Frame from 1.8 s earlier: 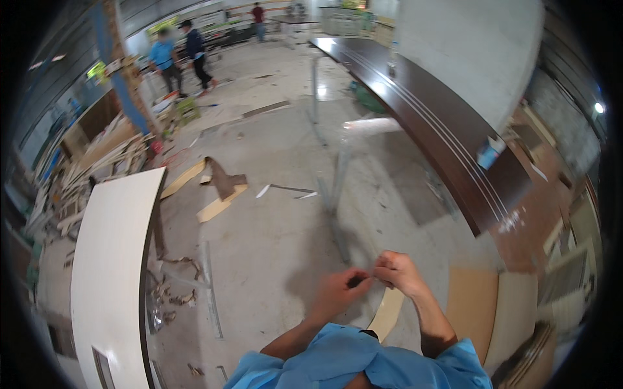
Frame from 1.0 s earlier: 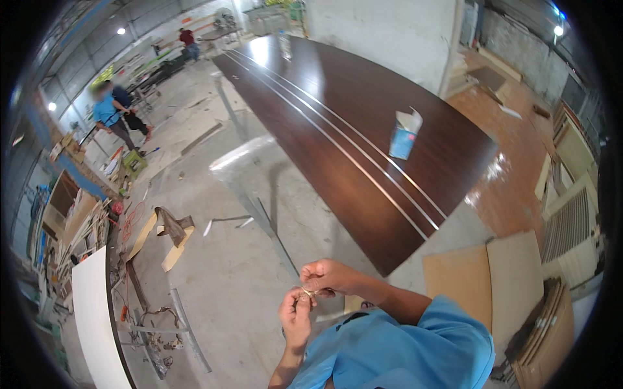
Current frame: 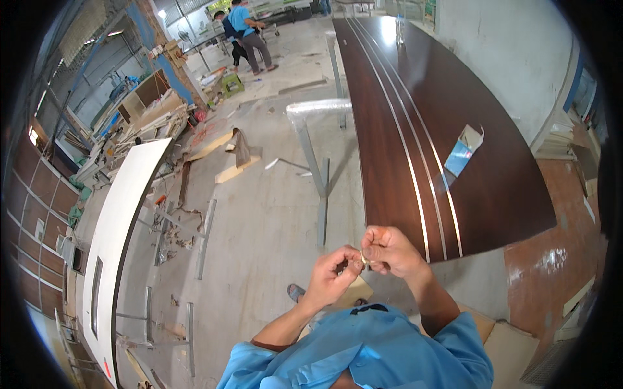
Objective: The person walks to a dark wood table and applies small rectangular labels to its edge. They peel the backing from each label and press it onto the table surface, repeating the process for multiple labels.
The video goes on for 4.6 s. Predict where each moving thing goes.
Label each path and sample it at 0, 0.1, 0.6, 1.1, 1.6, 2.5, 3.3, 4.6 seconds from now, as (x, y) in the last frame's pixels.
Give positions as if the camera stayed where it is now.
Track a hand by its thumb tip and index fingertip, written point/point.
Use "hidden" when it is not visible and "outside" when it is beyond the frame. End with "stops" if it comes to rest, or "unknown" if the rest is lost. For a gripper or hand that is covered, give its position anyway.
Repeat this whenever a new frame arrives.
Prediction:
small gold rectangular label: (364, 261) (366, 261) (370, 255) (374, 258) (375, 258) (392, 273) (389, 282) (379, 251)
left hand: (359, 263)/(361, 263) (359, 263)/(363, 264) (363, 256)/(368, 256) (368, 255)/(371, 257) (372, 259)/(372, 258) (389, 278)/(391, 276) (384, 290)/(388, 286) (373, 250)/(374, 254)
right hand: (362, 247)/(365, 250) (367, 247)/(368, 251) (374, 241)/(373, 247) (377, 241)/(375, 247) (378, 247)/(380, 250) (392, 260)/(390, 262) (389, 270)/(386, 271) (382, 240)/(383, 244)

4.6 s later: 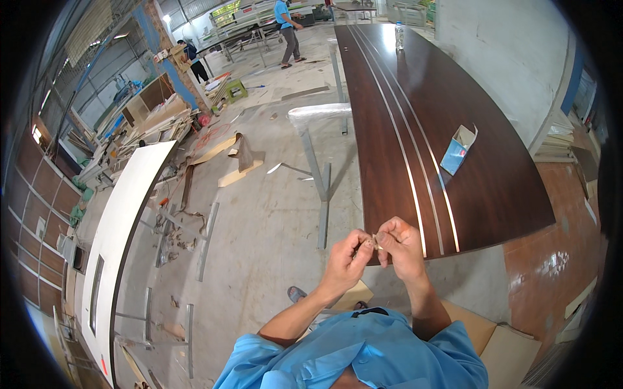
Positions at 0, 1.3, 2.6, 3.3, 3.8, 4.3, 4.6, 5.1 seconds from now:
small gold rectangular label: (375, 242) (375, 251) (358, 251) (356, 247) (357, 244) (370, 233) (380, 232) hidden
left hand: (369, 242)/(370, 246) (365, 256)/(370, 253) (355, 261)/(353, 257) (355, 257)/(351, 253) (360, 247)/(354, 236) (310, 229)/(284, 202) unknown
right hand: (377, 232)/(379, 237) (375, 239)/(380, 243) (369, 261)/(367, 254) (360, 252)/(358, 252) (365, 244)/(362, 244) (382, 228)/(381, 236) (400, 225)/(393, 231) (493, 134)/(495, 136)

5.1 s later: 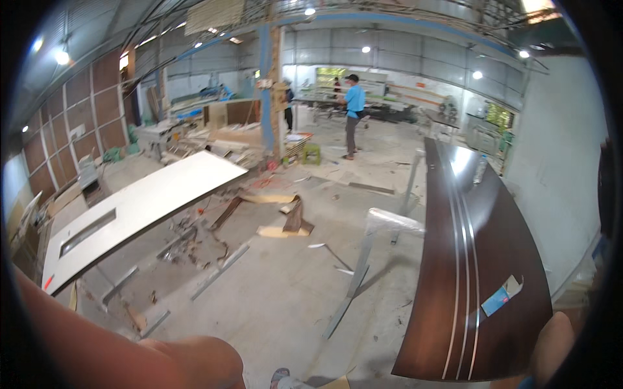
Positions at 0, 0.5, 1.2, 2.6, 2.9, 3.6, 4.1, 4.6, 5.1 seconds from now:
left hand: (157, 303)/(120, 253) (262, 386)/(264, 386) outside unknown
right hand: (537, 286)/(537, 288) (562, 247)/(563, 251) (563, 243)/(563, 246) outside outside outside unknown

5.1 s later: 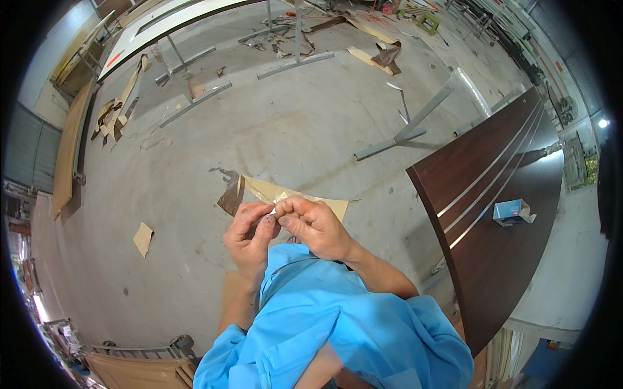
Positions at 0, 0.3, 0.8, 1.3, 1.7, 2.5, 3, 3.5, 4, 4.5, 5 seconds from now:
left hand: (272, 220)/(271, 208) (278, 220)/(275, 207) (284, 228)/(283, 217) (281, 231)/(279, 219) (289, 229)/(286, 215) (283, 224)/(281, 212) (287, 224)/(283, 212) (287, 223)/(282, 210) (280, 220)/(279, 209) stops
right hand: (283, 217)/(276, 222) (290, 215)/(279, 220) (295, 224)/(286, 225) (291, 226)/(284, 226) (293, 218)/(288, 221) (290, 218)/(285, 219) (291, 221)/(289, 217) (292, 220)/(295, 218) (291, 221)/(289, 217) (289, 220)/(287, 213) (288, 219)/(287, 211)

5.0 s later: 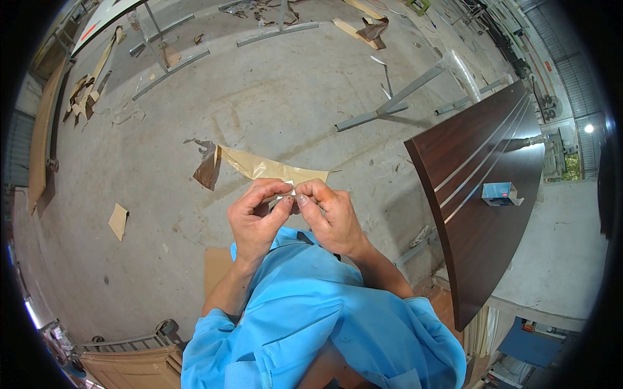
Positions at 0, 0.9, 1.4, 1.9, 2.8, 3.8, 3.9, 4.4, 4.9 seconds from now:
small gold rectangular label: (286, 192) (301, 168) (354, 187) (447, 271) (462, 314) (475, 293) (479, 295) (483, 322) (476, 326)
left hand: (289, 201)/(287, 186) (277, 183)/(278, 176) (349, 142)/(346, 147) (435, 215)/(431, 214) (461, 314)/(460, 308) (476, 291)/(475, 289) (479, 292)/(479, 290) (482, 316)/(484, 311) (477, 324)/(476, 320)
right hand: (298, 200)/(296, 190) (291, 189)/(293, 182) (361, 202)/(362, 201) (445, 282)/(441, 279) (459, 320)/(463, 320) (470, 315)/(474, 312) (478, 316)/(481, 314) (488, 326)/(491, 320) (476, 331)/(472, 331)

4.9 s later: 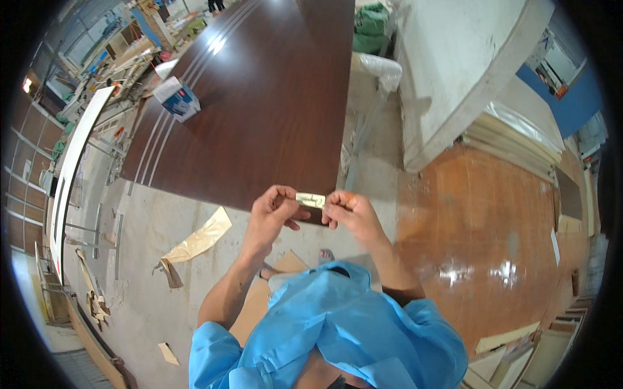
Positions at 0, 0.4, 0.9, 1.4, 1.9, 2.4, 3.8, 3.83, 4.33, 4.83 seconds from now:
small gold rectangular label: (311, 200) (310, 206) (314, 210) stops
left hand: (295, 200)/(296, 196) (294, 206)/(294, 200) (298, 209)/(298, 207) (299, 207)/(297, 208) (299, 207)/(296, 208) (300, 208)/(297, 208) (296, 214)/(293, 208) (296, 215)/(293, 209) (299, 229)/(305, 209) (296, 236)/(302, 216)
right hand: (327, 206)/(324, 211) (323, 211)/(322, 217) (326, 215)/(327, 219) (325, 218)/(326, 221) (325, 215)/(328, 220) (324, 216)/(330, 220) (327, 222)/(334, 227) (328, 223)/(335, 228) (308, 236)/(311, 207) (321, 241)/(329, 204)

